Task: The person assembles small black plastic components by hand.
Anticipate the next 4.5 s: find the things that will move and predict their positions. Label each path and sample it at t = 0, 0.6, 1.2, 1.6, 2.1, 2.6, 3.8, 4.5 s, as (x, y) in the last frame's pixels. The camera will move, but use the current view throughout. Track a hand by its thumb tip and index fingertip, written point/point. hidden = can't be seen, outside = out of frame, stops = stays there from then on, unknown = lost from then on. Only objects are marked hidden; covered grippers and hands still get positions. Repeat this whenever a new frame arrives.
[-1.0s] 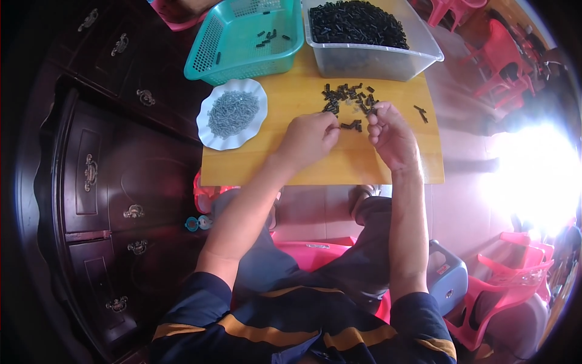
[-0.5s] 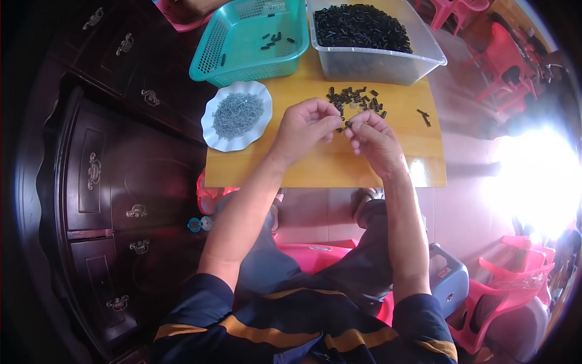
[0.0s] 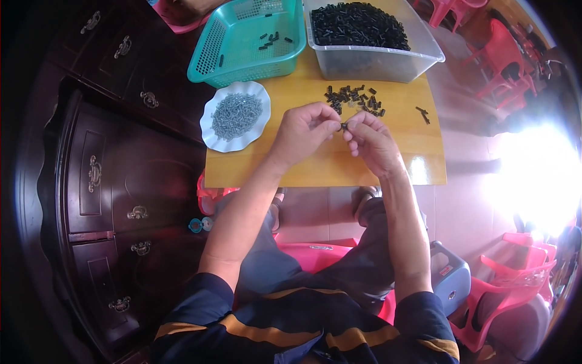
left hand: (337, 125)/(337, 121) (334, 126)/(338, 115) (339, 135)/(343, 116) (337, 134)/(344, 118) (341, 132)/(344, 115) (339, 135)/(345, 119) (255, 262)/(254, 262) (247, 292)/(246, 290)
right hand: (352, 122)/(351, 125) (343, 126)/(333, 130) (352, 119)/(334, 123) (350, 122)/(331, 127) (353, 119)/(333, 125) (346, 122)/(333, 127) (328, 136)/(320, 133) (335, 158)/(323, 154)

